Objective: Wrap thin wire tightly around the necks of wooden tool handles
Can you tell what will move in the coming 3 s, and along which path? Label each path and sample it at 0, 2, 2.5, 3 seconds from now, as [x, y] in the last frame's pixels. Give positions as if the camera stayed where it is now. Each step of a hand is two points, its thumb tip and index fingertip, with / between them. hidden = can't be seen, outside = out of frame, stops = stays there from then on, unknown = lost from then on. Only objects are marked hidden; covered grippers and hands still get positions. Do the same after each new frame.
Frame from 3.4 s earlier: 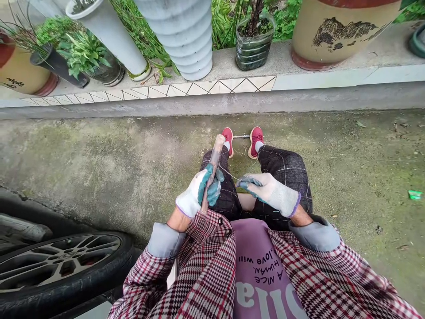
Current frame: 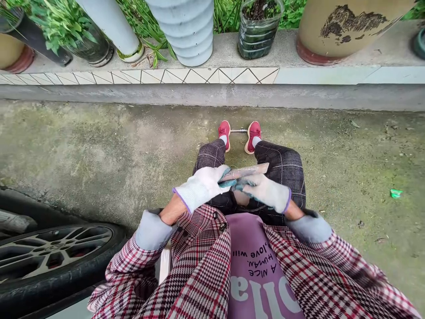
wooden tool handle: [238, 174] [248, 181] [240, 179] [244, 173]
left hand: [229, 185]/[226, 176] [243, 193]/[243, 181] [233, 187]/[233, 175] [234, 184]/[235, 171]

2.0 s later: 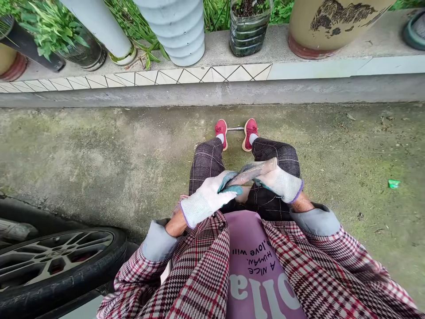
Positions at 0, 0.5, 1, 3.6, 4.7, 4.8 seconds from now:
wooden tool handle: [244, 177] [237, 176] [241, 170] [232, 172] [206, 187] [206, 187]
left hand: [239, 189]/[240, 177] [230, 184]/[230, 172] [231, 181]/[231, 168] [226, 182]/[228, 172] [209, 203]/[212, 187] [209, 203]/[213, 187]

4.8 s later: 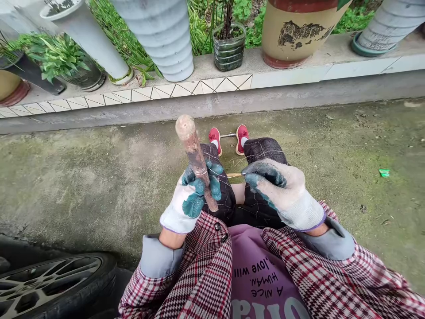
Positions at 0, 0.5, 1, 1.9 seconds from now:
left hand: [204, 178]/[208, 170] [204, 183]/[209, 173] [204, 177]/[209, 173] [208, 167]/[201, 164]
right hand: [249, 178]/[242, 178] [249, 190]/[240, 185] [244, 188]/[241, 187] [238, 177]/[235, 178]

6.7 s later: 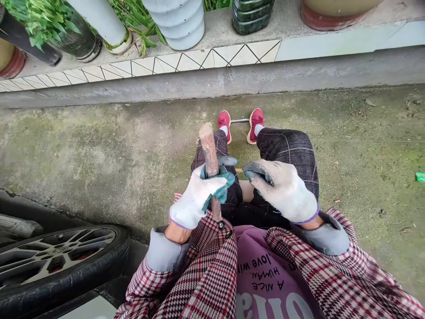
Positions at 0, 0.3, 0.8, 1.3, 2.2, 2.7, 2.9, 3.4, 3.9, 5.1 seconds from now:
wooden tool handle: hidden [218, 167] [220, 161] [235, 177] [247, 196] [223, 166] [246, 195] [222, 164] [232, 169] [228, 165]
thin metal wire: [232, 169] [235, 173] [236, 170] [240, 172] [246, 175] [228, 172] [242, 180] [227, 175] [235, 173] [234, 172]
right hand: [254, 174]/[247, 174] [257, 174]/[251, 173] [258, 172]/[253, 174] [249, 176]/[251, 180] [254, 160]/[250, 164] [237, 186]/[234, 188] [247, 168]/[246, 175] [237, 190]/[233, 191] [239, 177]/[237, 181] [248, 186]/[241, 188]

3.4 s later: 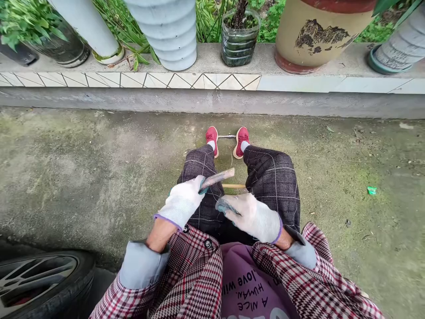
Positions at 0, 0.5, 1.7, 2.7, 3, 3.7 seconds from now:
wooden tool handle: [210, 181] [220, 187] [215, 181] [235, 213] [220, 184] hidden
thin metal wire: [214, 192] [222, 189] [222, 190] [231, 197] [222, 193] [224, 191]
left hand: [203, 192]/[203, 188] [215, 200]/[211, 199] [209, 194]/[209, 183] [219, 215]/[222, 211] [210, 195]/[210, 191] unknown
right hand: [224, 207]/[221, 209] [226, 194]/[224, 198] [235, 205]/[228, 207] [239, 183]/[238, 189] [228, 203]/[225, 208] [229, 192]/[230, 197]

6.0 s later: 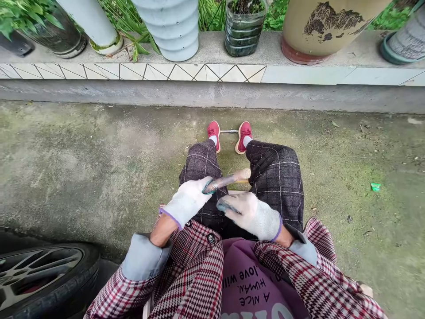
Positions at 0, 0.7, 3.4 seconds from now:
left hand: [212, 191]/[212, 191] [209, 189]/[209, 189] [221, 199]/[220, 199]

